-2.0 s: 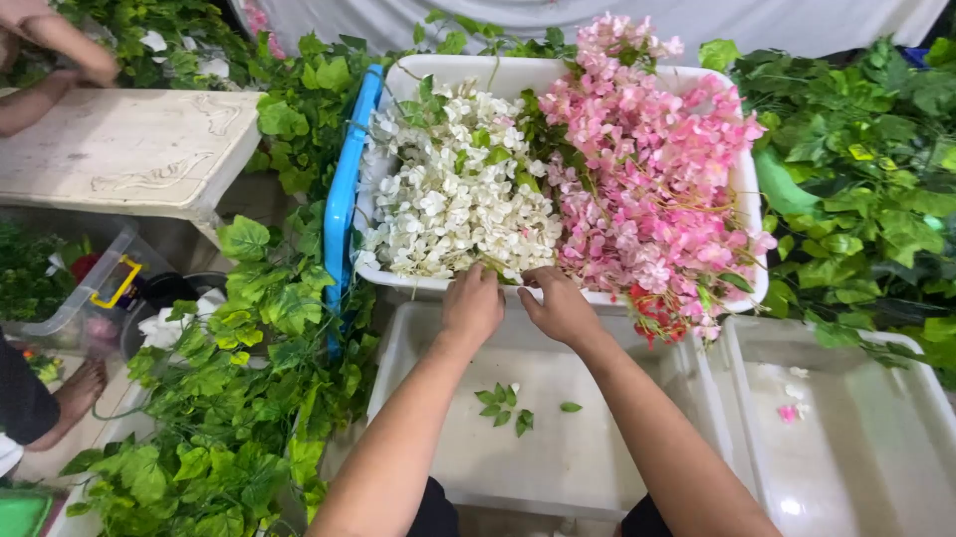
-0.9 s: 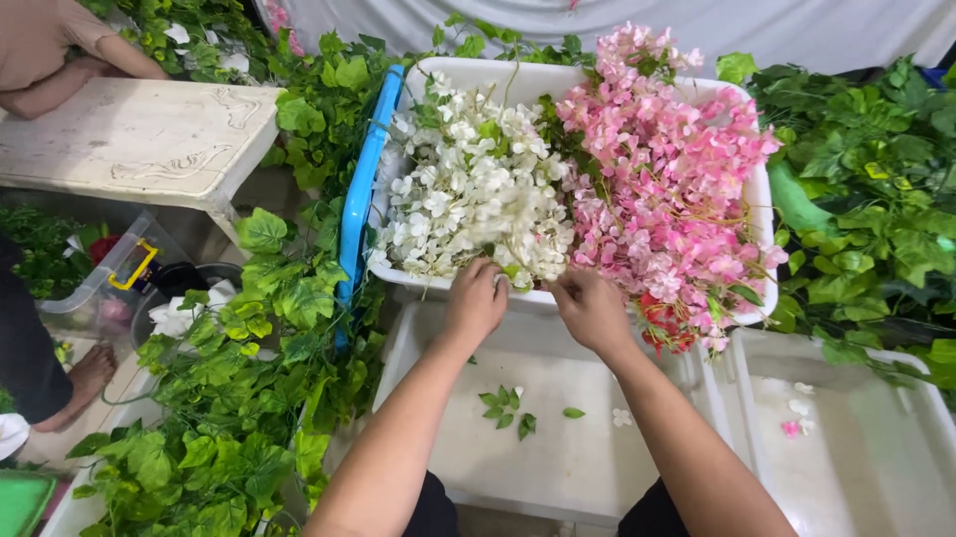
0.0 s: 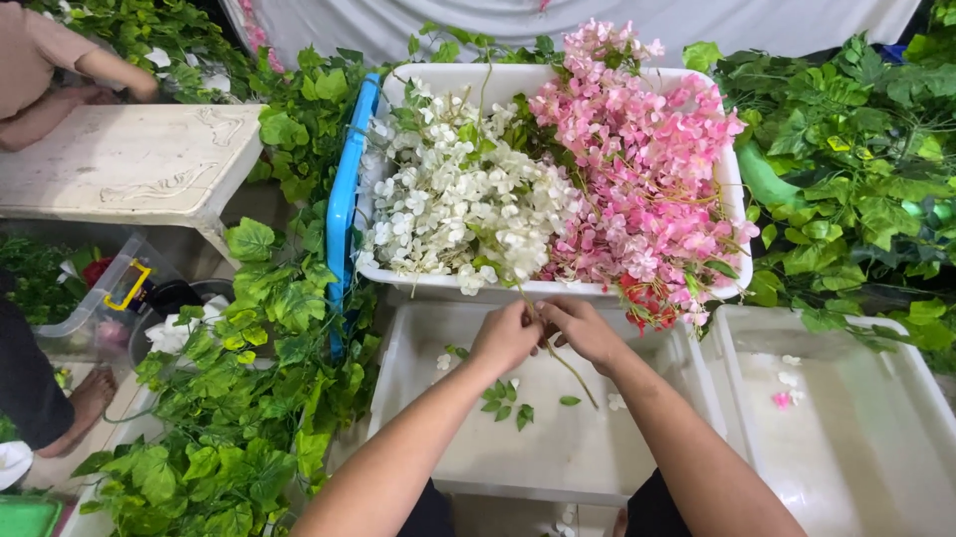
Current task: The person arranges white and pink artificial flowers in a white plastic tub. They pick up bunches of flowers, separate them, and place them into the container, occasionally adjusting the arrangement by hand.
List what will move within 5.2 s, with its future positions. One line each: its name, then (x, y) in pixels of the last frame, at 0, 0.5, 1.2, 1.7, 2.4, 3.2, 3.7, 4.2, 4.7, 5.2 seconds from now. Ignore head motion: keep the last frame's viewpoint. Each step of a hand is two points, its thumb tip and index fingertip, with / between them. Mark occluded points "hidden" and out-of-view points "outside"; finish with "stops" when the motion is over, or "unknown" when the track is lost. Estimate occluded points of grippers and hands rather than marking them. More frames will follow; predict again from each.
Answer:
white artificial flower strand with green leaves: (512, 239) (527, 234) (543, 224) (539, 234) (530, 252) (550, 288) (573, 321) (566, 350) (572, 371) (583, 396)
left hand: (541, 325)/(539, 333) (550, 325)/(547, 344) (547, 312)/(546, 307) (550, 313)/(549, 307) (557, 305)/(552, 313) (543, 290)/(552, 284) (530, 338)/(539, 313) (534, 389)/(537, 389) (560, 431)/(547, 426) (606, 419)/(597, 448)
right hand: (534, 301)/(530, 316) (546, 303)/(535, 311) (558, 303)/(554, 320) (568, 306)/(566, 296) (586, 312)/(577, 295) (562, 304)/(554, 278) (602, 290)/(599, 313) (586, 295)/(582, 311) (580, 300)/(585, 318) (601, 287)/(593, 306)

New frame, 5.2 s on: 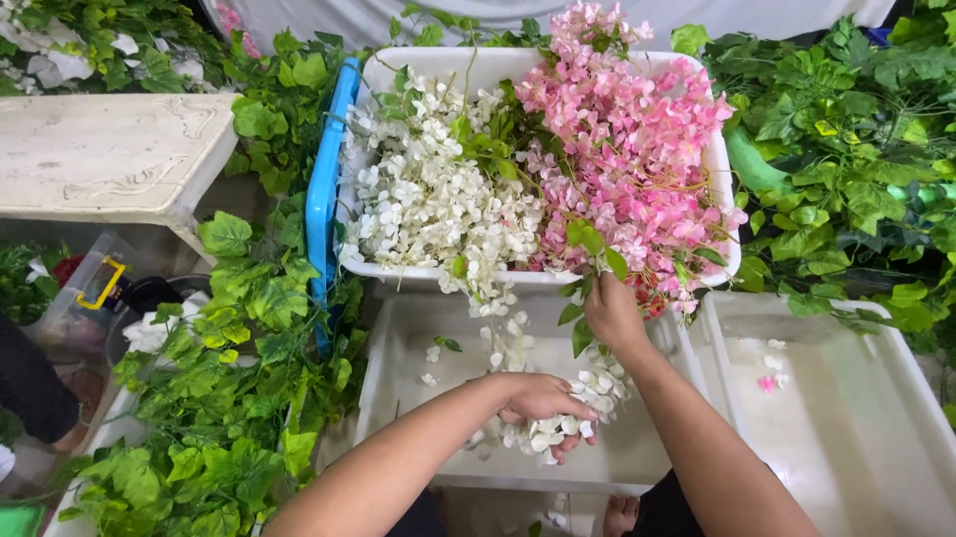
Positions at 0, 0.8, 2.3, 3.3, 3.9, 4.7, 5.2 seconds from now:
white artificial flower strand with green leaves: (575, 391) (521, 281) (552, 342) (630, 282) (557, 359) (518, 342) (558, 365)
left hand: (598, 415)/(589, 444) (555, 330)/(563, 331) (497, 359)/(492, 342) (483, 323)/(481, 309) (499, 340)/(495, 333) (498, 323)/(497, 326) (480, 328)/(468, 331)
right hand: (592, 279)/(584, 298) (531, 314)/(539, 329) (565, 311)/(576, 328) (726, 244)/(706, 247) (579, 355)/(598, 305) (528, 328)/(526, 327) (571, 306)/(579, 315)

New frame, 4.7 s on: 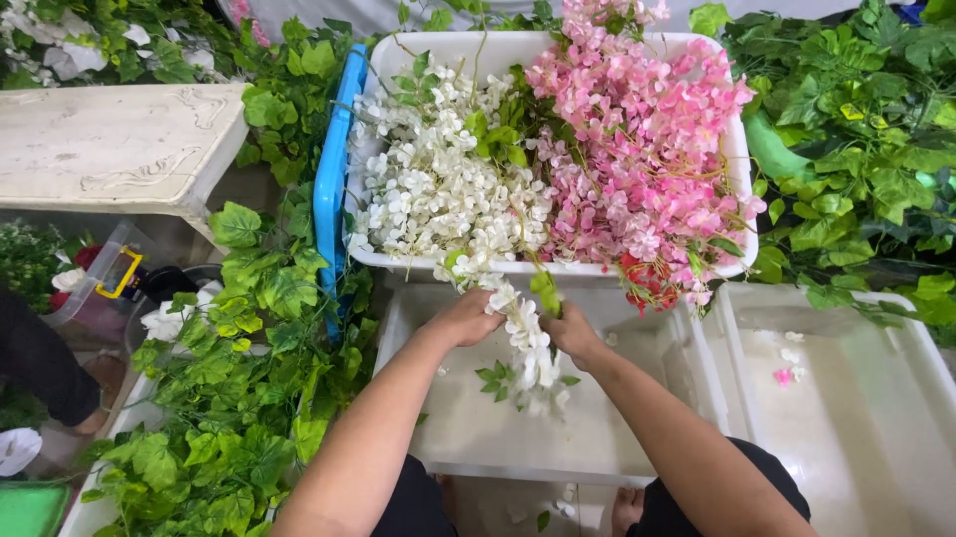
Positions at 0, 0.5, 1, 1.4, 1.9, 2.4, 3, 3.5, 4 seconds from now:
white artificial flower strand with green leaves: (526, 331) (566, 355) (524, 338) (581, 340) (585, 349) (586, 350) (603, 362) (599, 361) (577, 381)
left hand: (505, 312)/(505, 315) (488, 317)/(476, 320) (503, 305)/(499, 310) (505, 311)/(497, 308) (536, 306)/(529, 284) (547, 333)/(542, 323) (529, 361)/(530, 324) (467, 343)/(465, 334) (543, 348)/(548, 340)
right hand: (537, 317)/(535, 317) (580, 295)/(588, 305) (510, 343)/(533, 304) (574, 304)/(579, 300) (567, 299)/(568, 303) (600, 279)/(593, 281) (610, 271)/(591, 284) (647, 259)/(626, 264) (548, 313)/(559, 304)

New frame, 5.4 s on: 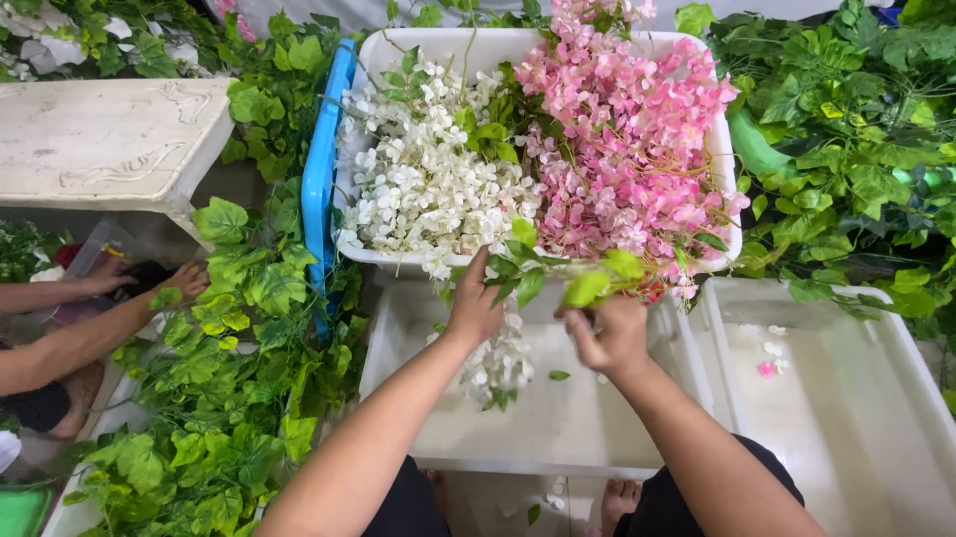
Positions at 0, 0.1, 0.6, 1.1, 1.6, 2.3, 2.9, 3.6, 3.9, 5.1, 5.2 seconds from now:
white artificial flower strand with green leaves: (515, 306) (514, 306) (520, 308) (514, 315) (511, 311) (503, 299) (506, 303) (509, 292) (509, 315) (548, 351) (546, 354)
left hand: (492, 282)/(482, 250) (490, 283)/(481, 251) (508, 282)/(497, 243) (491, 286)/(489, 254) (481, 273)/(490, 255) (447, 250)/(472, 233) (448, 258)/(468, 244) (478, 253)/(495, 240) (466, 248)/(484, 235) (512, 345)/(530, 332) (514, 340)/(526, 330)
right hand: (564, 312)/(569, 326) (554, 328)/(558, 340) (566, 315)/(566, 284) (562, 313)/(560, 304) (517, 345)/(531, 295) (545, 341)/(553, 316) (563, 345)/(559, 304) (525, 350)/(542, 264) (515, 350)/(508, 320) (577, 364)/(567, 341) (579, 374)/(567, 342)

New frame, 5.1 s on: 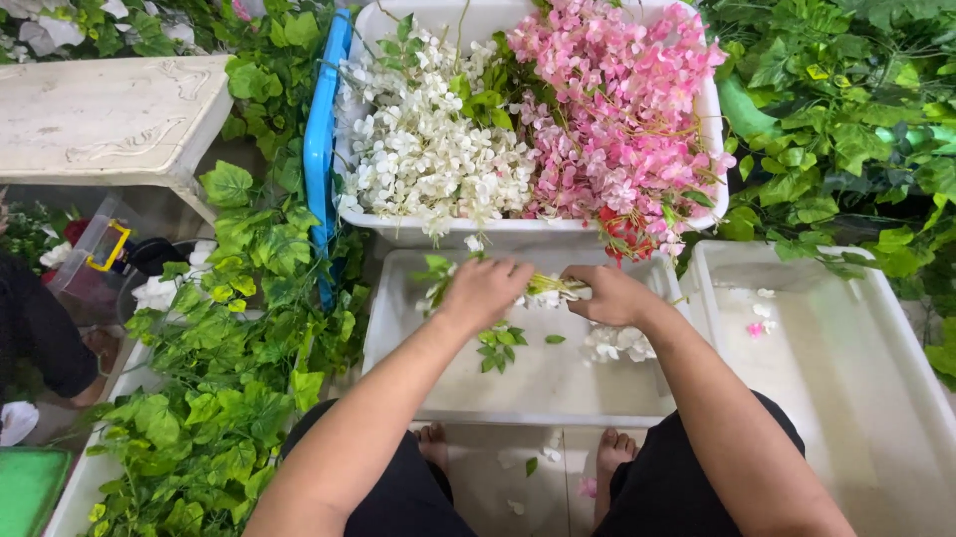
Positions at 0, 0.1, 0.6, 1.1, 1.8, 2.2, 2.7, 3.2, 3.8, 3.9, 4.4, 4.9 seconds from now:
white artificial flower strand with green leaves: (541, 294) (539, 296) (532, 309) (523, 332) (523, 351) (521, 377) (521, 395) (505, 392) stops
left hand: (507, 291)/(524, 278) (509, 287)/(521, 276) (485, 320)/(501, 296) (477, 339)/(500, 303) (480, 343)/(493, 333) (494, 391)/(491, 355) (487, 396)/(479, 393) (515, 344)/(492, 336) (527, 326)/(498, 302) (528, 315)/(498, 293) (510, 237)/(486, 213) (443, 191)/(435, 177)
right hand: (568, 304)/(559, 285) (570, 313)/(559, 286) (586, 316)/(583, 293) (574, 344)/(575, 330) (560, 362)/(567, 349) (543, 396)/(558, 371) (555, 408)/(563, 407) (537, 363)/(550, 354) (527, 333)/(546, 311) (527, 325)/(547, 303) (526, 247)/(540, 222) (490, 222)/(500, 205)

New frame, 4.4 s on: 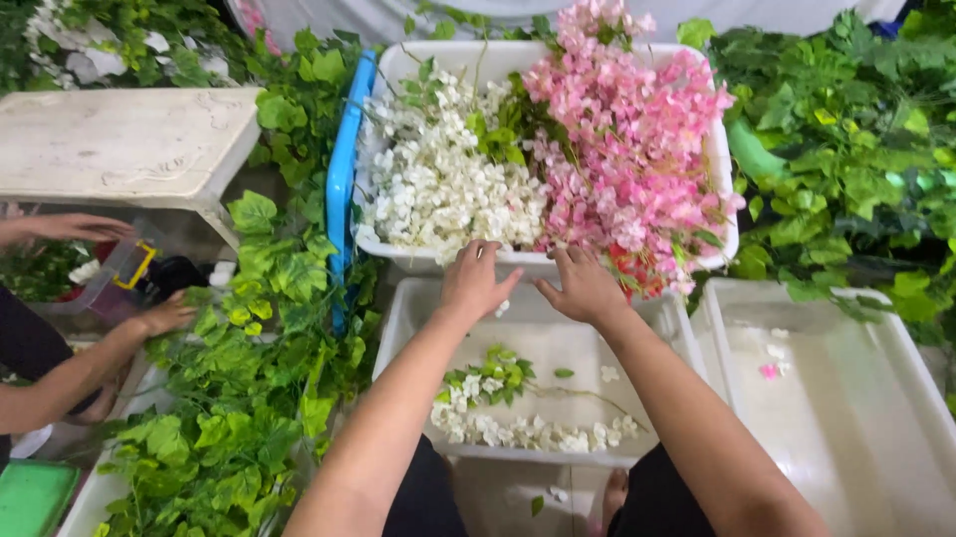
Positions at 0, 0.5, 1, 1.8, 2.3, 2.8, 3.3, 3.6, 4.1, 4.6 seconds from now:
white artificial flower strand: hidden hidden (466, 205) (466, 205) (457, 194) (467, 194) (480, 204) (488, 216) (498, 219) (535, 262)
left hand: (521, 273)/(498, 248) (457, 226)/(450, 213) (465, 240)/(464, 241) (421, 247)/(412, 239) (488, 232)/(489, 233) (481, 223)/(476, 211) (458, 237)/(456, 249) (514, 256)/(514, 269) (526, 258)/(514, 269) (514, 281)/(518, 258)
right hand: (537, 283)/(551, 258) (502, 257)/(512, 240) (495, 253)/(503, 240) (487, 247)/(489, 231) (505, 224)/(496, 235) (516, 222)/(511, 237) (504, 242)/(509, 255) (518, 246)/(519, 260) (531, 244)/(531, 256) (558, 278)/(560, 283)

